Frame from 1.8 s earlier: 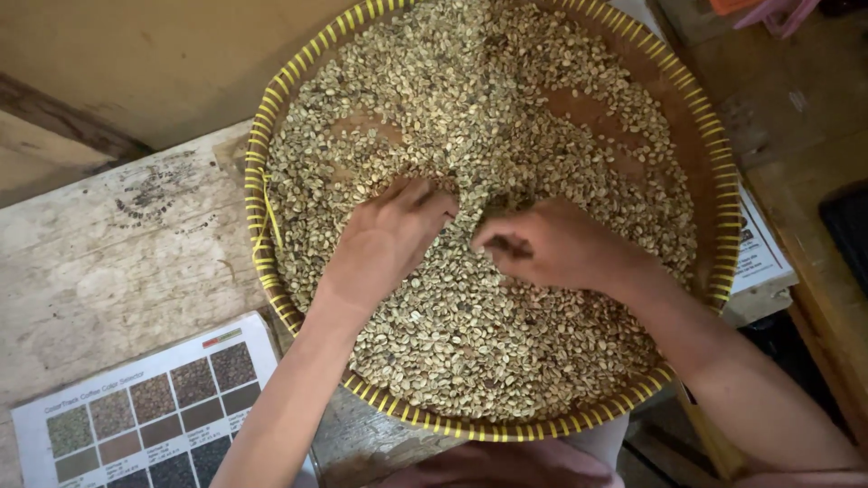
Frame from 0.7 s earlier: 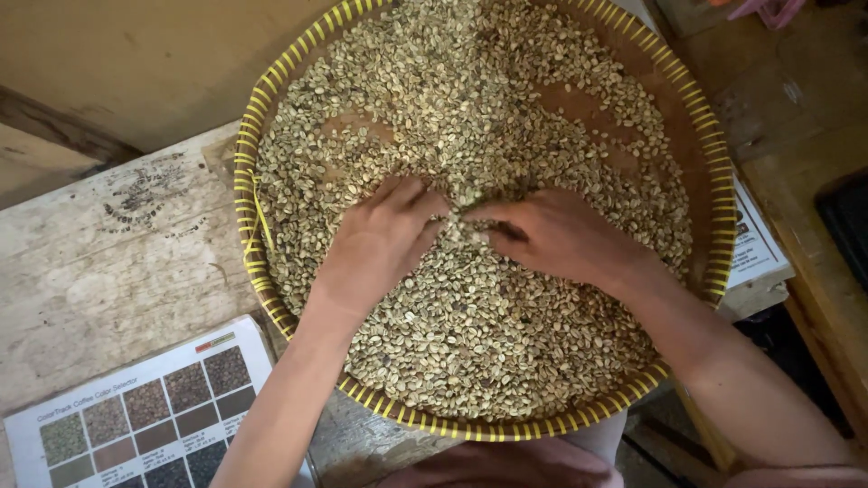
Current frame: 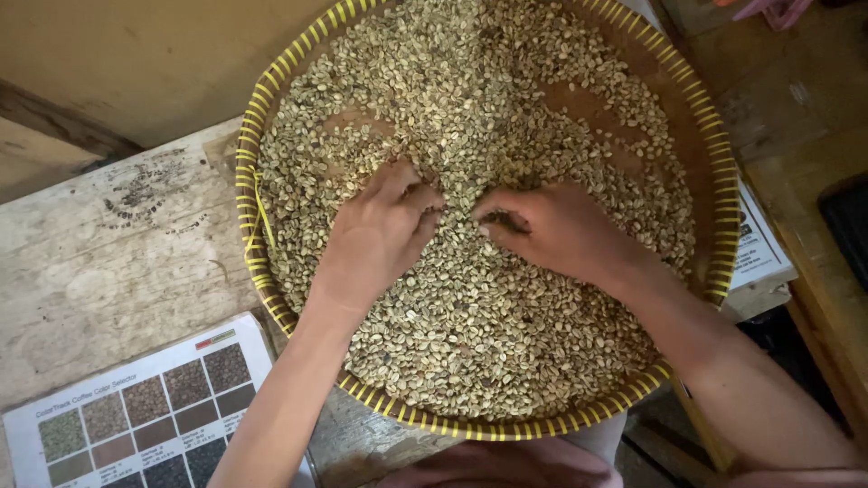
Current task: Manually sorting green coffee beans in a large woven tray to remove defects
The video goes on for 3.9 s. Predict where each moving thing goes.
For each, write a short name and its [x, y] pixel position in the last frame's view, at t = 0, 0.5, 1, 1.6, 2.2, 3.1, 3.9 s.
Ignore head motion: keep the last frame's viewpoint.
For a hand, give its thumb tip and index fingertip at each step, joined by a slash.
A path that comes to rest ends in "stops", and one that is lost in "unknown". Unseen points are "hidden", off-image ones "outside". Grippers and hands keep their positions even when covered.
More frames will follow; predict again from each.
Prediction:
left hand: [428, 216]/[437, 209] [430, 229]/[435, 226] [452, 218]/[455, 210] [442, 226]/[446, 211] [425, 217]/[439, 206] [416, 212]/[432, 219] [441, 227]/[446, 216]
right hand: [490, 232]/[479, 215] [490, 217]/[477, 214] [493, 198]/[463, 205] [521, 169]/[494, 176] [496, 203]/[490, 240] [492, 262]/[476, 250] [479, 270]/[468, 251]

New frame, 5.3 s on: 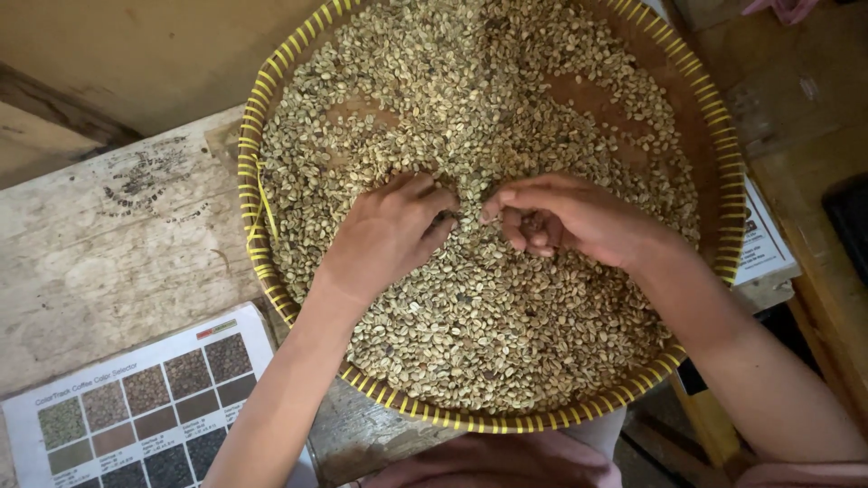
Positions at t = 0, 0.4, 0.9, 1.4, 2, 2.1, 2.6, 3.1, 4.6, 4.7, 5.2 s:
left hand: [445, 222]/[451, 212] [446, 225]/[452, 211] [445, 226]/[451, 212] [450, 225]/[453, 211] [453, 226]/[460, 209] [469, 241]/[472, 220] [425, 210]/[444, 204] [417, 199]/[423, 194] [420, 205]/[435, 198] [423, 204]/[434, 196] [431, 204]/[436, 197]
right hand: [503, 191]/[486, 221] [502, 214]/[481, 225] [510, 198]/[494, 213] [513, 214]/[493, 228] [537, 152]/[529, 183] [540, 146]/[516, 166] [529, 183]/[525, 176] [459, 256]/[465, 241] [474, 231]/[463, 206] [479, 212]/[472, 183] [494, 204]/[476, 185]

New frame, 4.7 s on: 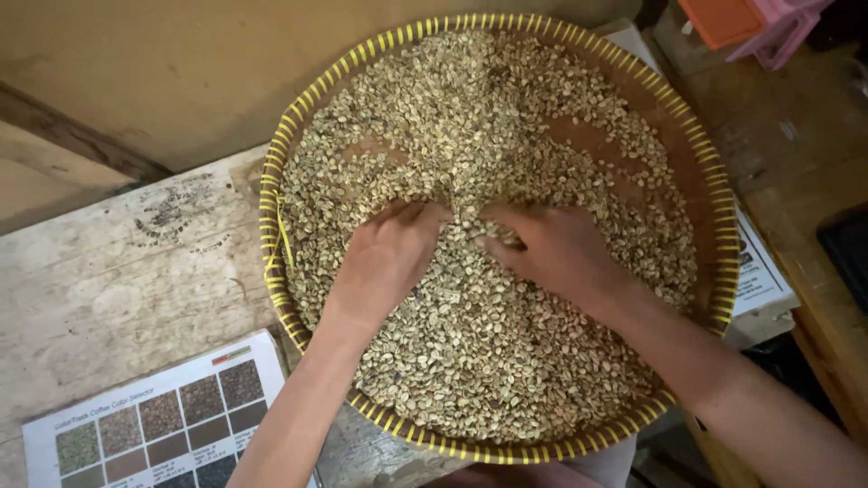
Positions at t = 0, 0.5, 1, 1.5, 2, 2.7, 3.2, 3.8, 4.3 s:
small handful of coffee beans: hidden hidden hidden hidden hidden [517, 258] [521, 243] [525, 223] [529, 224]
left hand: [431, 236]/[441, 228] [438, 236]/[443, 230] [429, 217]/[434, 218] [426, 225]/[432, 219] [427, 230]/[438, 222] [437, 233]/[440, 221] [457, 264]/[466, 241] [454, 255]/[462, 235] [446, 253]/[456, 237]
right hand: [483, 244]/[477, 216] [497, 236]/[481, 219] [465, 263]/[445, 256] [449, 270]/[440, 265] [475, 247]/[466, 246] [494, 240]/[467, 251] [496, 213]/[494, 237] [524, 208]/[473, 188] [519, 202]/[478, 184]

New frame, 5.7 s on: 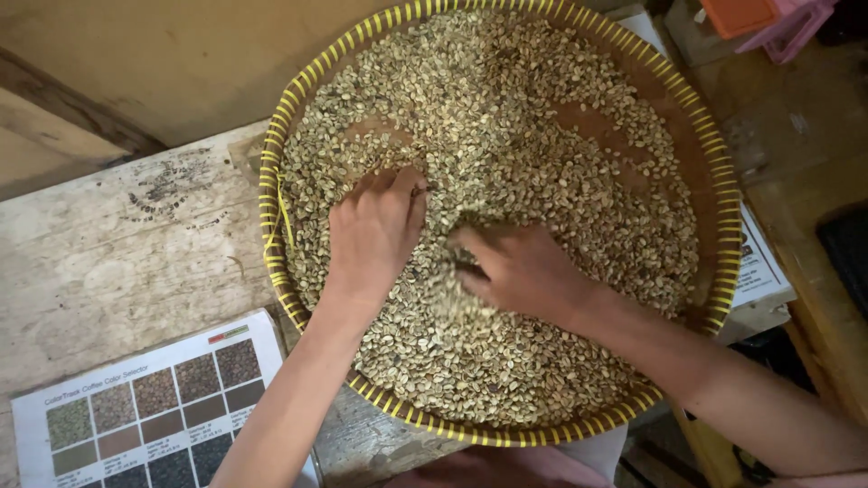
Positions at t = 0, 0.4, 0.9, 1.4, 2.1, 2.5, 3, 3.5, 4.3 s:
left hand: [418, 200]/[421, 195] [428, 200]/[428, 203] [424, 197]/[424, 204] [449, 217]/[438, 213] [432, 211]/[438, 200] [432, 220]/[436, 210] [476, 297]/[461, 259] [402, 249]/[442, 231] [422, 271]/[435, 268]
right hand: [458, 270]/[456, 242] [488, 230]/[487, 219] [426, 340]/[407, 277] [502, 196]/[505, 170] [448, 279]/[430, 274] [450, 276]/[442, 273] [495, 217]/[485, 206] [498, 210]/[490, 208] [477, 195]/[467, 219]

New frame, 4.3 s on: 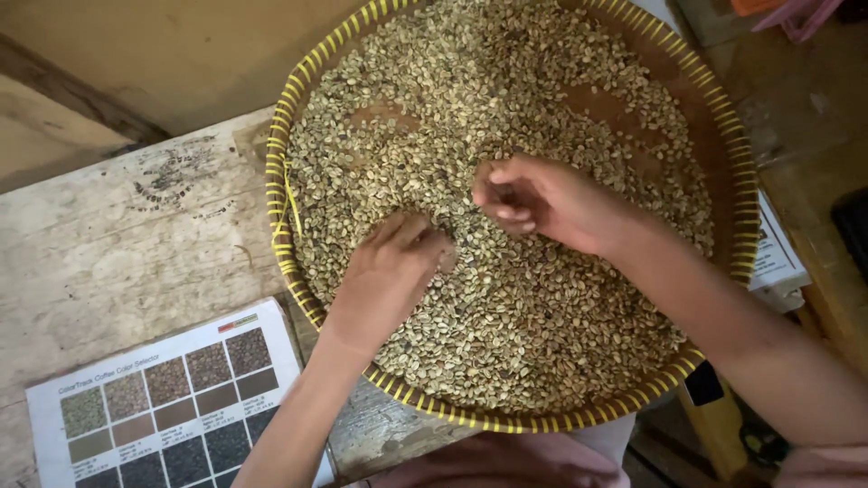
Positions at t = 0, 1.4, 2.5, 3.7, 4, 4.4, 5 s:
left hand: [433, 260]/[446, 256] [459, 271]/[453, 268] [409, 225]/[411, 208] [403, 238]/[428, 225] [435, 246]/[439, 231] [426, 250]/[432, 246] [426, 246]/[435, 239]
right hand: [489, 181]/[479, 206] [469, 197]/[447, 215] [486, 176]/[459, 178] [461, 280]/[443, 258] [473, 223]/[456, 210] [490, 280]/[474, 262] [484, 308]/[468, 289]

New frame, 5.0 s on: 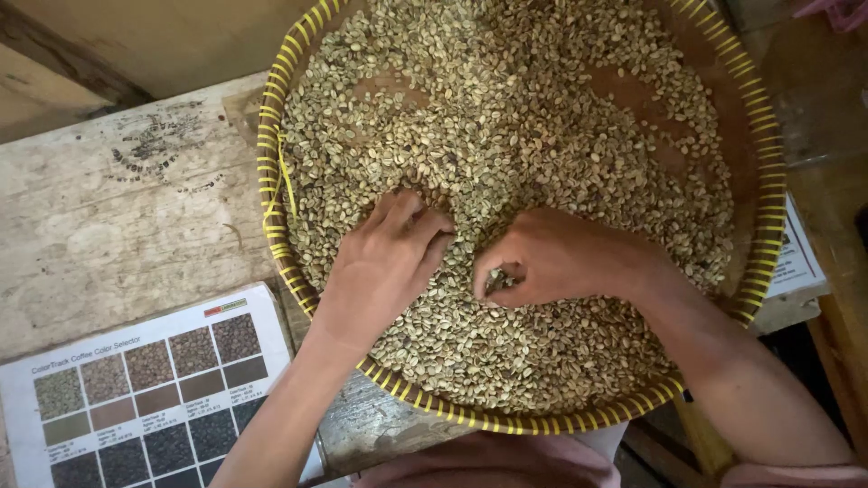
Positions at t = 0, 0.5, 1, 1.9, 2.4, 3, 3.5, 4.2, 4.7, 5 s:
left hand: [435, 238]/[444, 231] [486, 283]/[479, 256] [437, 234]/[453, 222] [414, 217]/[447, 203] [406, 242]/[441, 240] [389, 223]/[428, 193] [406, 224]/[441, 209] [410, 227]/[449, 215] [438, 238]/[452, 220] [417, 233]/[444, 222]
right hand: [492, 307]/[476, 285] [507, 213]/[485, 195] [527, 163]/[510, 199] [530, 162]/[513, 185] [513, 169]/[493, 160] [491, 256]/[471, 265] [506, 211]/[488, 205] [490, 254]/[476, 232] [490, 216]/[477, 189] [503, 210]/[490, 193]

